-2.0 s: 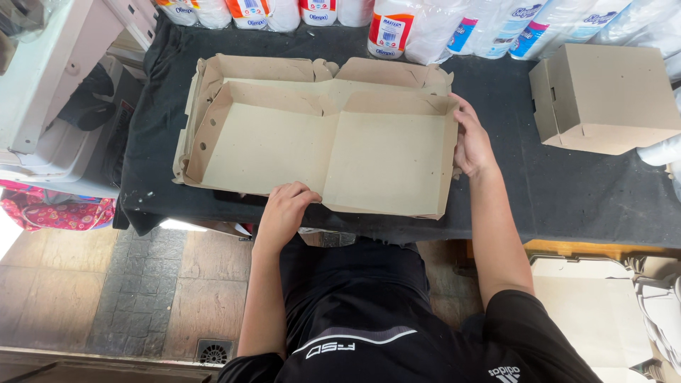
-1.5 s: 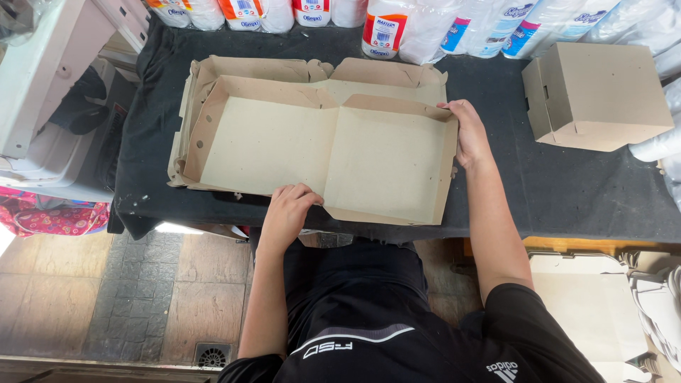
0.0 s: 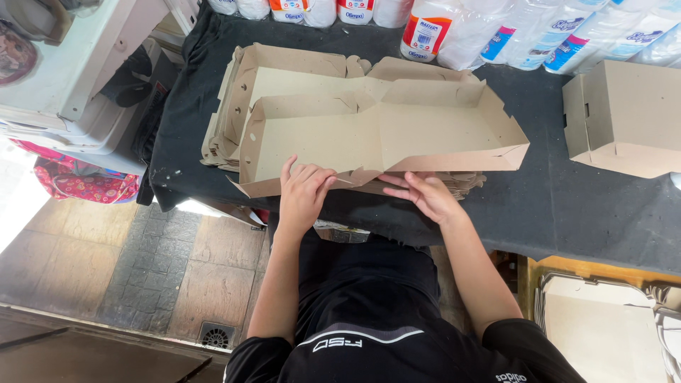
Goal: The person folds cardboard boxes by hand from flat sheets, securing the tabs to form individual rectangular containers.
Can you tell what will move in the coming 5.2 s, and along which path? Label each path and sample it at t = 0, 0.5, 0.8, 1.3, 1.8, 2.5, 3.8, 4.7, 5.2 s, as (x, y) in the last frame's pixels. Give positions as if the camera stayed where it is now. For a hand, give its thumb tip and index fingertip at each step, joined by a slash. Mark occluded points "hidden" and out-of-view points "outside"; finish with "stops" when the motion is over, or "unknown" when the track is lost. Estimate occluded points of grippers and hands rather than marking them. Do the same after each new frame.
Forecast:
brown cardboard pizza box: (378, 136) (376, 138) (373, 134) (375, 127) (381, 130) (403, 124) (419, 128) (413, 141) (412, 152)
left hand: (337, 178)/(334, 175) (352, 176)/(356, 170) (364, 178)/(366, 176) (374, 175)/(372, 180) (344, 179)/(336, 174) (393, 194)/(395, 176) (415, 207)/(401, 184) (412, 234)/(400, 216) (414, 246)/(404, 230)
right hand: (406, 179)/(398, 165) (388, 172)/(382, 162) (379, 179)/(382, 167) (375, 177)/(378, 165) (396, 181)/(393, 171) (413, 201)/(402, 209) (425, 198)/(428, 184) (435, 105)/(443, 63) (420, 88)/(424, 61)

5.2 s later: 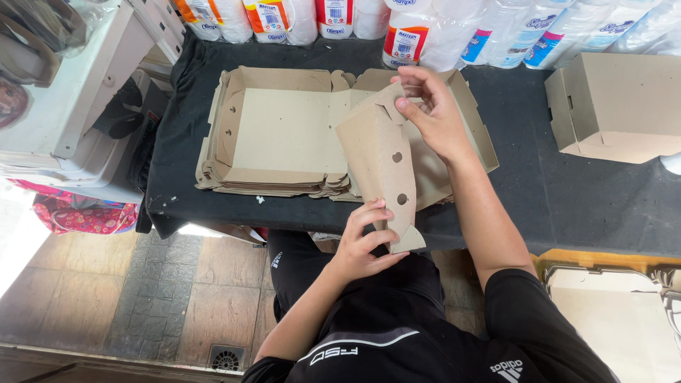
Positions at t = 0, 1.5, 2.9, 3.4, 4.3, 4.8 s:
brown cardboard pizza box: (396, 160) (409, 156) (406, 124) stops
left hand: (408, 252)/(397, 237) (408, 256)/(403, 249) (364, 212)/(355, 198) (358, 228)/(361, 215) (358, 231)/(366, 217) (360, 232)/(369, 218)
right hand: (397, 98)/(398, 71) (402, 121)/(408, 96) (416, 108)/(412, 91) (420, 84)/(412, 72) (408, 97)/(413, 80) (415, 96)/(417, 78)

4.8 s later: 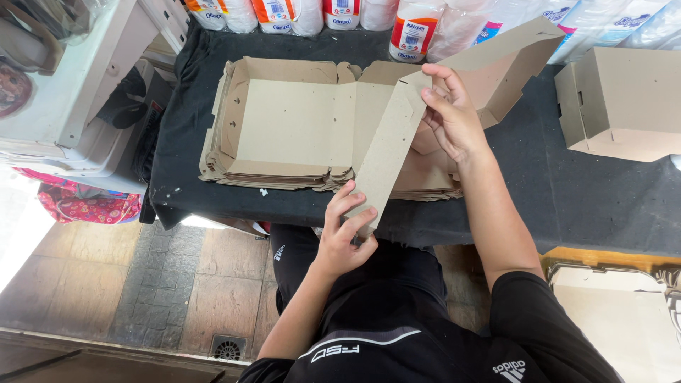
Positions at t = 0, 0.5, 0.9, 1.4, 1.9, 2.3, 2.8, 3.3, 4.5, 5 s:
left hand: (363, 227)/(374, 214) (350, 225)/(360, 213) (345, 225)/(356, 214) (345, 225)/(359, 215) (357, 220)/(363, 211) (384, 227)/(379, 212) (390, 226)/(386, 211) (387, 223)/(386, 210) (373, 214)/(327, 182) (341, 201)/(311, 178)
right hand: (423, 89)/(425, 71) (431, 83)/(426, 62) (436, 77)/(422, 66) (442, 65)/(422, 67) (423, 94)/(417, 76) (413, 98)/(416, 80) (417, 102)/(416, 81) (422, 106)/(418, 87) (477, 115)/(468, 95) (530, 108)/(548, 96)

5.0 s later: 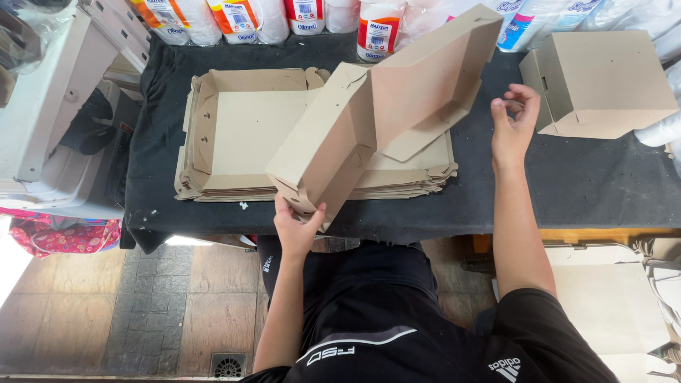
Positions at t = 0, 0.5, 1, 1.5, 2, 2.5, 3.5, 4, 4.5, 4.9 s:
brown cardboard pizza box: (378, 117) (382, 132) (376, 131) (385, 139) (379, 137) (365, 140) (392, 140) (550, 104) (654, 80) (646, 71)
left hand: (323, 208)/(291, 187) (315, 207)/(282, 184) (342, 201)/(298, 168) (375, 200)/(334, 159) (352, 197)/(338, 169) (384, 221)/(343, 175) (353, 186)/(328, 166) (432, 202)/(422, 179) (439, 203)/(434, 188) (435, 203)/(432, 194)
right hand: (497, 99)/(512, 86) (472, 114)/(486, 99) (454, 161)/(468, 117) (375, 208)/(412, 157) (385, 198)/(418, 159) (384, 204)/(383, 168) (411, 210)/(414, 191) (531, 175)/(534, 177) (629, 117)/(628, 135) (632, 105)/(626, 122)

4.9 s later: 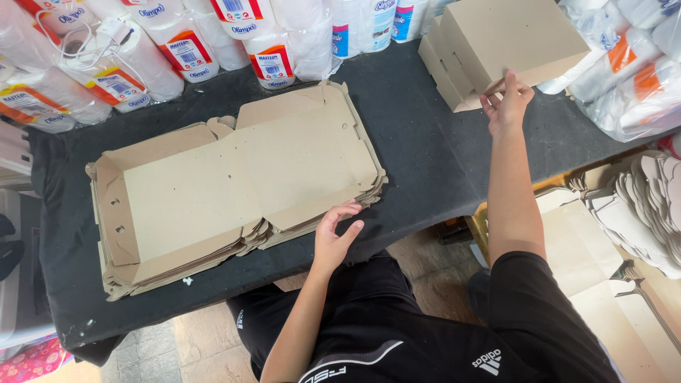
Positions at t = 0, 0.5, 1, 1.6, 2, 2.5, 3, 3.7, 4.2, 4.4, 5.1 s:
brown cardboard pizza box: (511, 40) (506, 34) (450, 67) stops
brown cardboard pizza box: (239, 179) (239, 179) (239, 179) (235, 182) (238, 186) (237, 186) (239, 184) (230, 186) stops
left hand: (364, 222)/(359, 214) (337, 212)/(335, 200) (314, 209)/(315, 204) (299, 210)/(296, 208) (306, 224)/(307, 218) (328, 221)/(333, 213) (329, 210)/(324, 212) (296, 215)/(296, 208) (297, 237)/(296, 229) (306, 236)/(304, 225) (297, 222)/(301, 207)
right hand: (513, 70)/(516, 84) (495, 85)/(505, 86) (403, 136)/(402, 130) (374, 166)/(374, 155) (372, 184)/(370, 172) (375, 185)/(373, 175) (378, 186)/(375, 175) (351, 204)/(359, 168) (330, 203)/(334, 156) (328, 204)/(334, 158) (355, 192)/(338, 153)

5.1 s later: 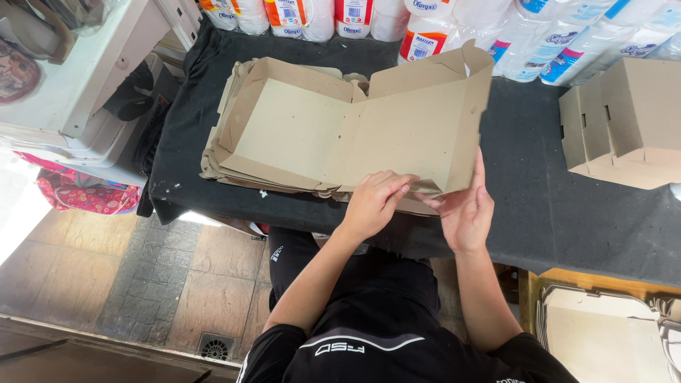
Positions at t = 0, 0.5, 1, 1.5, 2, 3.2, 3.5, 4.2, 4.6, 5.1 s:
left hand: (409, 187)/(417, 177) (415, 194)/(420, 186) (417, 198)/(419, 190) (418, 198)/(422, 191) (416, 195)/(419, 192) (421, 230)/(422, 226) (423, 228)/(422, 224) (422, 232)/(420, 227) (381, 214)/(387, 208) (349, 191)/(354, 183)
right hand: (485, 185)/(476, 146) (437, 184)/(468, 149) (429, 187)/(464, 150) (431, 189)/(465, 153) (429, 187)/(463, 153) (494, 102)/(483, 94) (501, 105)/(483, 103) (482, 118)/(478, 111) (498, 111)/(488, 108) (461, 152)/(448, 151)

